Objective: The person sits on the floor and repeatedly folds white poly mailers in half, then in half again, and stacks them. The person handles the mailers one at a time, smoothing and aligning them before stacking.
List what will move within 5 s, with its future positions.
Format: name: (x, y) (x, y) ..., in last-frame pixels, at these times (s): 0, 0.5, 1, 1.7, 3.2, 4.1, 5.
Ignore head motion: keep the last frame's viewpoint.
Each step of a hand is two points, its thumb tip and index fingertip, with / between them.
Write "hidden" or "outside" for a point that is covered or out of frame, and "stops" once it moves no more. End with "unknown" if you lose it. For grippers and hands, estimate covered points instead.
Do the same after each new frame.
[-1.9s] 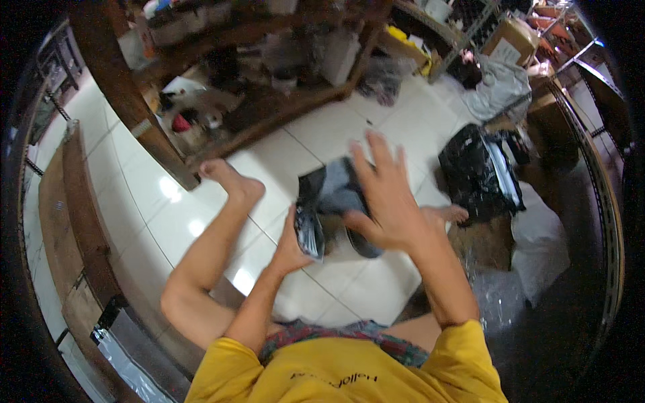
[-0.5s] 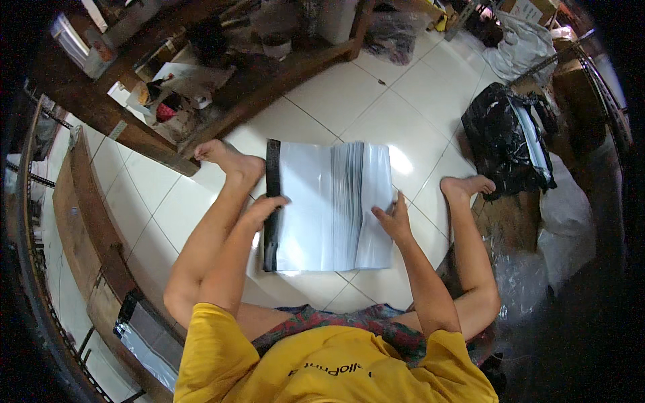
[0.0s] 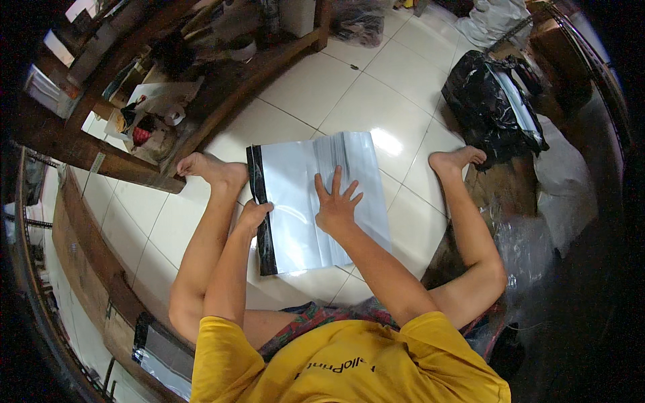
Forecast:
stack of white poly mailers: (317, 204) (332, 201) (339, 201) (342, 200) (336, 201) stops
left hand: (272, 206)/(270, 203) (274, 204)/(272, 201) (277, 199)/(255, 197) (276, 204)/(252, 193) (266, 210)/(243, 200) (379, 236)/(366, 209) (322, 233)/(303, 208)
right hand: (323, 209)/(319, 178) (388, 189)/(384, 168) (401, 190)/(415, 187) (411, 185)/(417, 182) (397, 196)/(411, 174) (379, 226)/(387, 200) (371, 172)/(381, 144)

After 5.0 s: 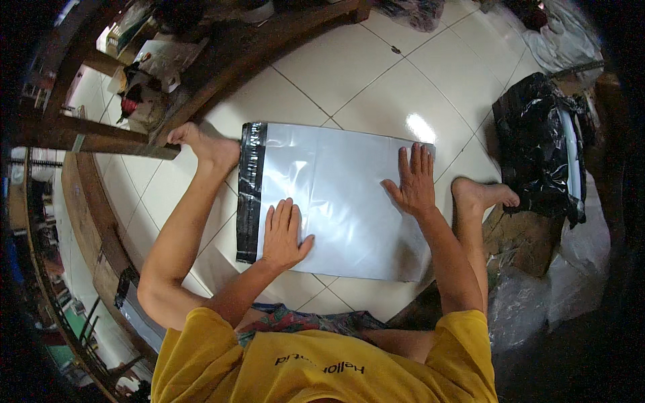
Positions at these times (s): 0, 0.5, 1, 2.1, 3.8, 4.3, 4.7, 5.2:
left hand: (310, 236)/(296, 204) (371, 170)/(355, 136) (309, 161)/(298, 134) (345, 279)/(349, 273) (316, 261)/(319, 253) (308, 259)/(313, 250) (264, 248)/(266, 239) (250, 227)/(248, 208)
right hand: (385, 180)/(406, 149) (388, 181)/(402, 148) (387, 179)/(403, 149) (373, 135)/(374, 133) (372, 259)/(371, 252) (401, 266)/(400, 253) (407, 261)/(404, 254) (424, 235)/(425, 230)

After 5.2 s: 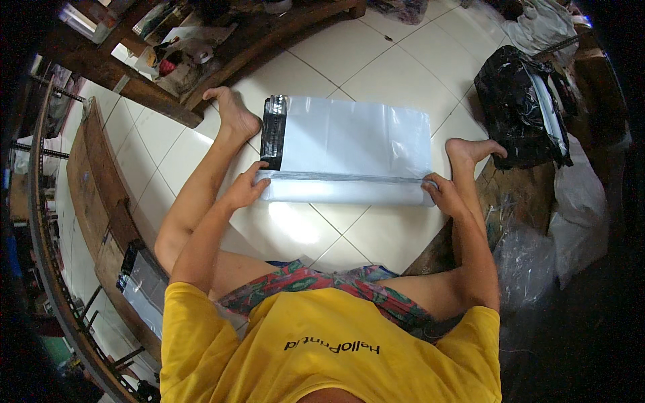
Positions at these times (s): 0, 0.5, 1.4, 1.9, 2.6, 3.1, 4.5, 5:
stack of white poly mailers: (347, 153) (347, 154) (347, 158) (351, 150) (342, 151) (329, 115) (401, 125) (394, 139)
left hand: (267, 182)/(265, 167) (271, 181)/(262, 157) (289, 191)/(290, 159) (298, 158)/(296, 137) (342, 163)/(335, 166) (357, 159)/(314, 129) (364, 186)/(331, 132) (363, 186)/(326, 139)
right hand: (425, 186)/(425, 182) (411, 206)/(401, 183) (417, 190)/(419, 170) (421, 172)/(425, 149) (368, 173)/(362, 149) (339, 193)/(359, 135) (357, 199)/(363, 154) (329, 31)/outside

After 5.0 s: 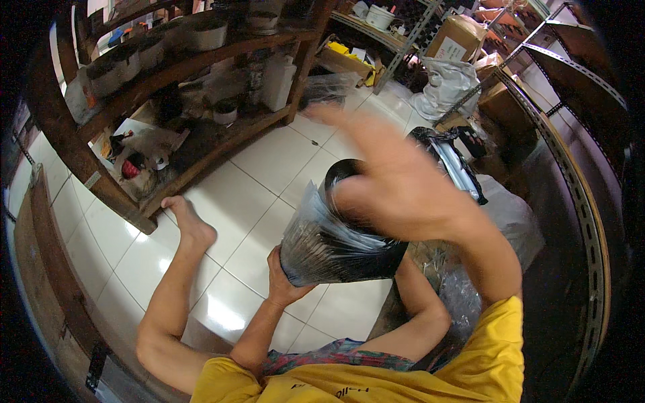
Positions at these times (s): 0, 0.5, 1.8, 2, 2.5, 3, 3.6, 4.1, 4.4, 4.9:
stack of white poly mailers: (336, 237) (345, 234) (347, 233) (329, 241) (351, 227) (353, 227) (350, 244) (356, 229) (359, 228) (351, 233)
left hand: (316, 279)/(279, 246) (318, 279)/(283, 244) (323, 280)/(283, 241) (323, 278)/(285, 240) (323, 277)/(288, 242) (324, 278)/(288, 243) (323, 277)/(291, 242) stops
right hand: (334, 202)/(322, 123) (315, 198)/(308, 125) (355, 211)/(330, 136) (332, 229)/(315, 125) (312, 149)/(310, 58) (343, 157)/(337, 74) (350, 183)/(335, 89) (307, 167)/(307, 92) (319, 142)/(320, 73) (326, 158)/(324, 97)

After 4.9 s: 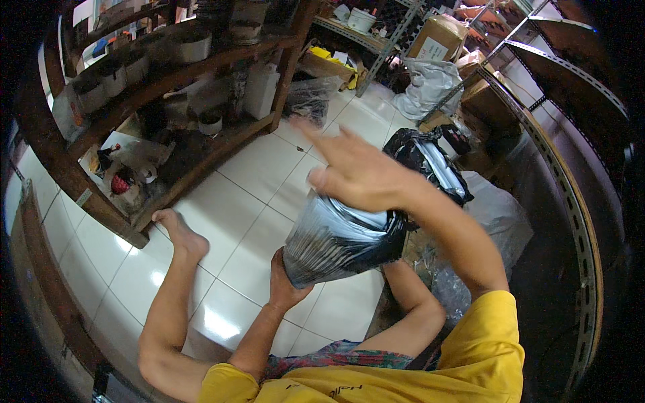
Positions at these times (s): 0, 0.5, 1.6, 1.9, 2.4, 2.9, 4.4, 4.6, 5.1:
stack of white poly mailers: (341, 237) (344, 232) (333, 220) (361, 215) (363, 222) (351, 229) (339, 236) (330, 245) (346, 227)
left hand: (315, 278)/(284, 249) (314, 276)/(289, 248) (318, 264)/(290, 236) (316, 275)/(286, 246) stops
right hand: (313, 169)/(308, 108) (356, 186)/(347, 168) (379, 158)/(373, 145) (415, 207)/(414, 147) (385, 274)/(381, 214) (394, 227)/(391, 134) (352, 183)/(334, 112) (356, 221)/(335, 126) (313, 186)/(305, 115)

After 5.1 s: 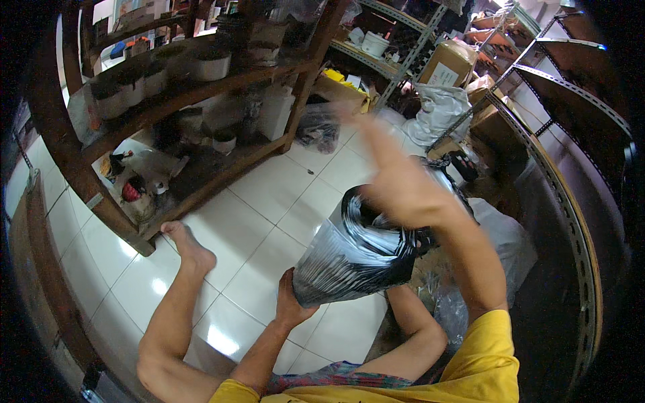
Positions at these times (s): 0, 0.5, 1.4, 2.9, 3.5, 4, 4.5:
stack of white poly mailers: (353, 252) (350, 257) (342, 260) (362, 251) (367, 253) (359, 256) (369, 250)
right hand: (327, 214)/(322, 144) (319, 203)/(310, 121) (369, 251)/(367, 228) (444, 210)/(444, 179) (365, 170)/(363, 124) (354, 170)/(357, 124) (379, 225)/(372, 154)

